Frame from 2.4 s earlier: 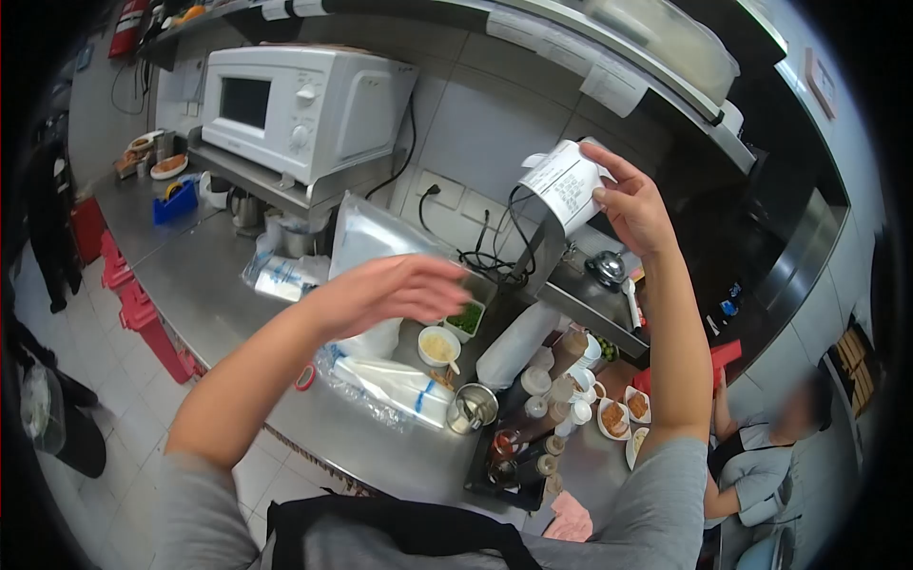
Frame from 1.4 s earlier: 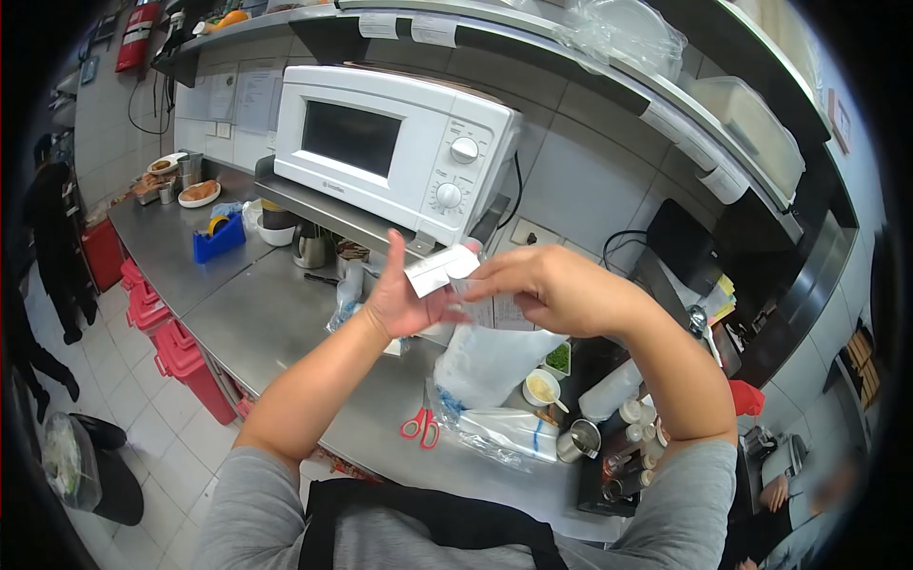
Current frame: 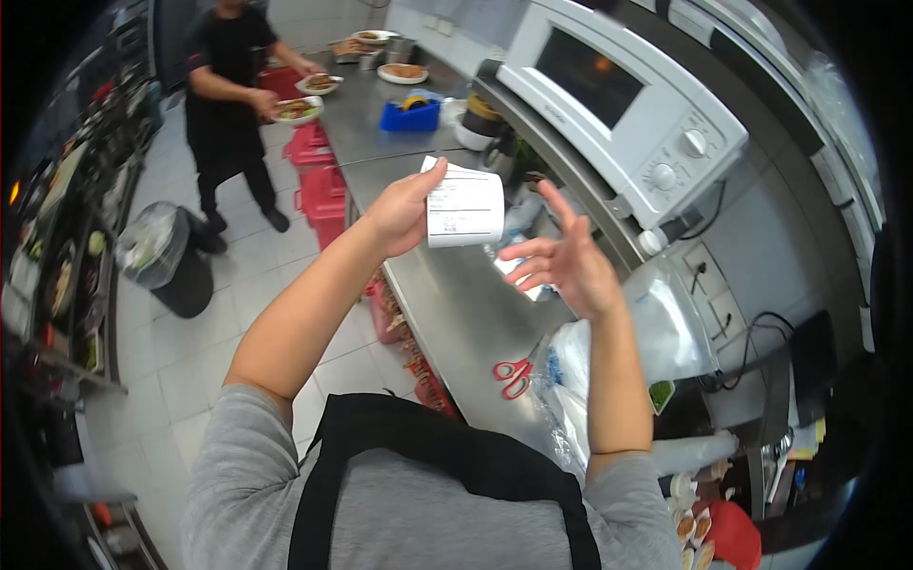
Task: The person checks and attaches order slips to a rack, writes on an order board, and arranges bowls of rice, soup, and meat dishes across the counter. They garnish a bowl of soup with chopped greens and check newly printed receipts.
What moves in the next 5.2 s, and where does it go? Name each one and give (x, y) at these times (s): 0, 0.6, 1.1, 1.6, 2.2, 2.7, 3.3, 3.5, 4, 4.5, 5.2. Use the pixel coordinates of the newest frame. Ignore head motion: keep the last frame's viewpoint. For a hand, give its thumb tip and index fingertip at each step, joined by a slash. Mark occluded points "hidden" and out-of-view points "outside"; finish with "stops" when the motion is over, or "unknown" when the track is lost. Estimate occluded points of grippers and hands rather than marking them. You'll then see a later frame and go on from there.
white printed order slip: (465, 208) (263, 212) (115, 297) (112, 264) (65, 279) (69, 170) hidden hidden hidden hidden hidden
white printed order slip: hidden (271, 346) (99, 306) (108, 291) (65, 302) (19, 284) hidden hidden hidden hidden hidden
left hand: (441, 159)/(474, 179) (265, 325)/(261, 311) (101, 285)/(108, 278) (101, 266)/(106, 270) (63, 302)/(61, 300) unknown
right hand: (590, 215)/(542, 193) (276, 222)/(280, 164) (125, 288)/(116, 259) (124, 256)/(109, 251) (69, 252)/(65, 253) (72, 178)/(74, 176) unknown

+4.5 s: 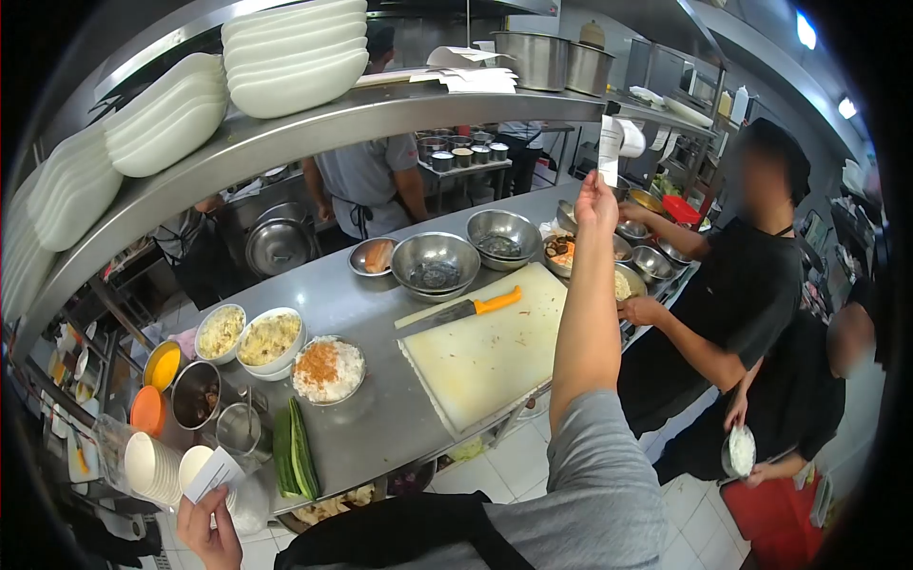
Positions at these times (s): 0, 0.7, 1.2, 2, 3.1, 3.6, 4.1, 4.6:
white printed order slip: (213, 476) (192, 495) (153, 492) hidden hidden hidden hidden hidden
left hand: (217, 503)/(218, 492) (199, 523)/(197, 510) (164, 518)/(148, 496) unknown
right hand: (600, 175)/(600, 172) (598, 176)/(599, 173) (579, 174)/(557, 178) unknown

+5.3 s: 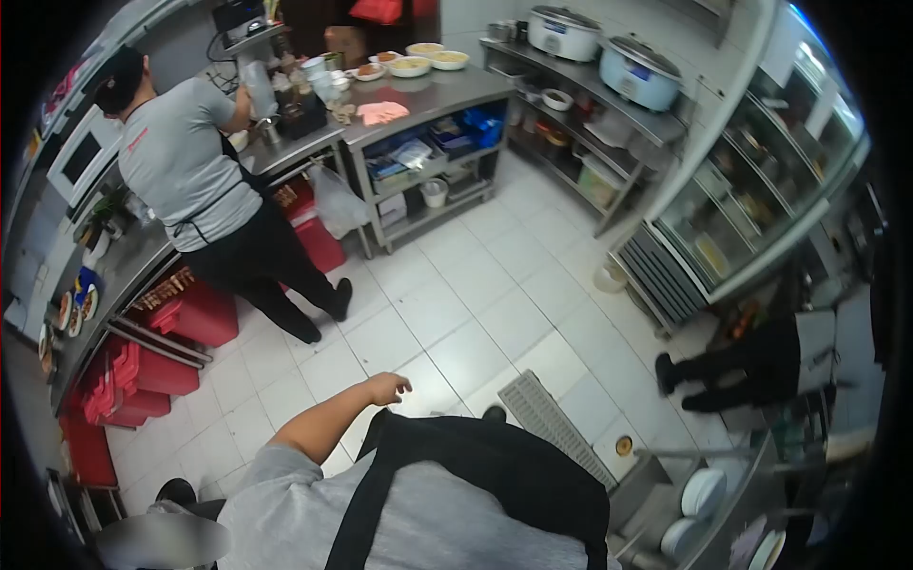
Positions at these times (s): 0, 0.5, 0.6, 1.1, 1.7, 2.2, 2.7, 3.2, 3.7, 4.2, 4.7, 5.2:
left hand: (397, 398)/(406, 391) (378, 293)/(383, 295) (375, 282)/(378, 284) (297, 97)/(300, 97) (268, 26)/(265, 26) outside outside outside/(264, 2) (267, 26)/(264, 24) outside (334, 3)/(327, 7) outside/(279, 1)
right hand: (576, 514)/(575, 519) (594, 286)/(595, 288) (548, 198)/(548, 200) (383, 109)/(377, 101) (369, 94)/(368, 93) outside outside outside outside outside outside outside

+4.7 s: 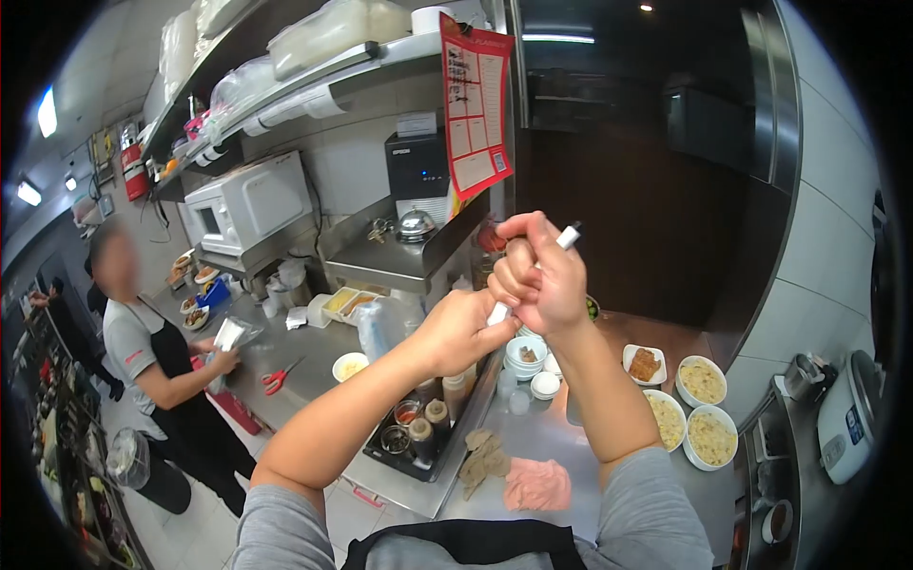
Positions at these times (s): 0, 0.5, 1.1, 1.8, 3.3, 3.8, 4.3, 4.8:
red planner order board: (476, 107) (472, 110) (473, 111) (481, 136) (474, 120) stops
white marker pen: (534, 275) (535, 94) (505, 109) (496, 210) (457, 193) (395, 216) (423, 245) (423, 245)
white printed receipt: (415, 124) (415, 124) (415, 124) (415, 124) (415, 124) (415, 124) (415, 124) (374, 115)
left hand: (516, 329)/(501, 325) (462, 199)/(446, 202) (456, 196)/(447, 198) (475, 246)/(450, 223) (456, 216)/(438, 205) (385, 229)/(380, 226) (409, 173)/(400, 164) (365, 118)/(351, 105)
right hand: (547, 214)/(504, 232) (532, 79)/(525, 86) (493, 99)/(501, 101) (482, 214)/(487, 211) (479, 111)/(472, 97) (541, 136)/(532, 153) (564, 255)/(560, 230) (594, 396)/(596, 382)

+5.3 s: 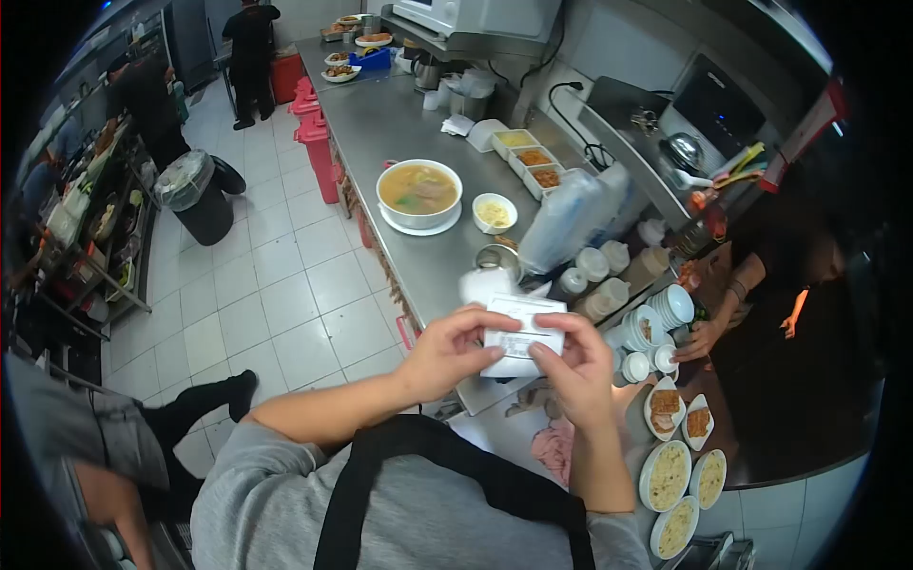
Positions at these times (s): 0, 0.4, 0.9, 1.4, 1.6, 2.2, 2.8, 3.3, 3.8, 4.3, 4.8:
white printed receipt: (522, 336) (288, 207) (244, 135) (246, 95) (252, 60) (201, 66) (226, 80) (202, 68) (198, 61) (159, 61) (106, 91)
white printed receipt: (485, 289) (280, 247) outside outside outside hidden hidden hidden hidden hidden hidden
left hand: (497, 353)/(508, 313) (278, 204)/(295, 189) (239, 145)/(241, 131) (241, 102)/(241, 95) (249, 74)/(245, 65) (188, 74)/(205, 67) (216, 85)/(216, 85) (196, 73)/(195, 73) (164, 71)/(161, 72) (133, 97)/(126, 95) (129, 102)/(122, 97)
right hand: (531, 356)/(538, 318) (314, 263)/(279, 241) outside outside outside (231, 42)/(240, 24) (235, 77)/(235, 75) (210, 67)/(204, 67) (205, 60)/(201, 59) (164, 61)/(161, 61) (109, 91)/(106, 92)

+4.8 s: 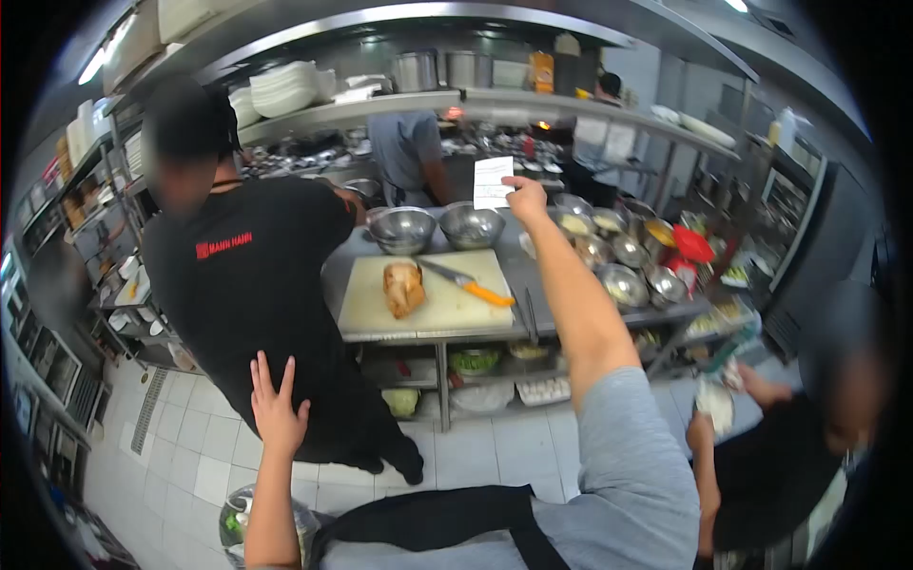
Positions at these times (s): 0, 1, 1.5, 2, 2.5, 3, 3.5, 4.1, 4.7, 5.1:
white printed receipt: (494, 182) (462, 132) (462, 123) (458, 125) hidden hidden hidden hidden hidden hidden
left hand: (304, 407)/(291, 360) (421, 414)/(389, 372) (371, 535)/(323, 524) (332, 567)/(284, 565) outside outside unknown
right hand: (514, 197)/(504, 182) (478, 146)/(474, 128) (480, 132)/(477, 116) (472, 131)/(473, 125) (414, 421)/(416, 418) outside unknown

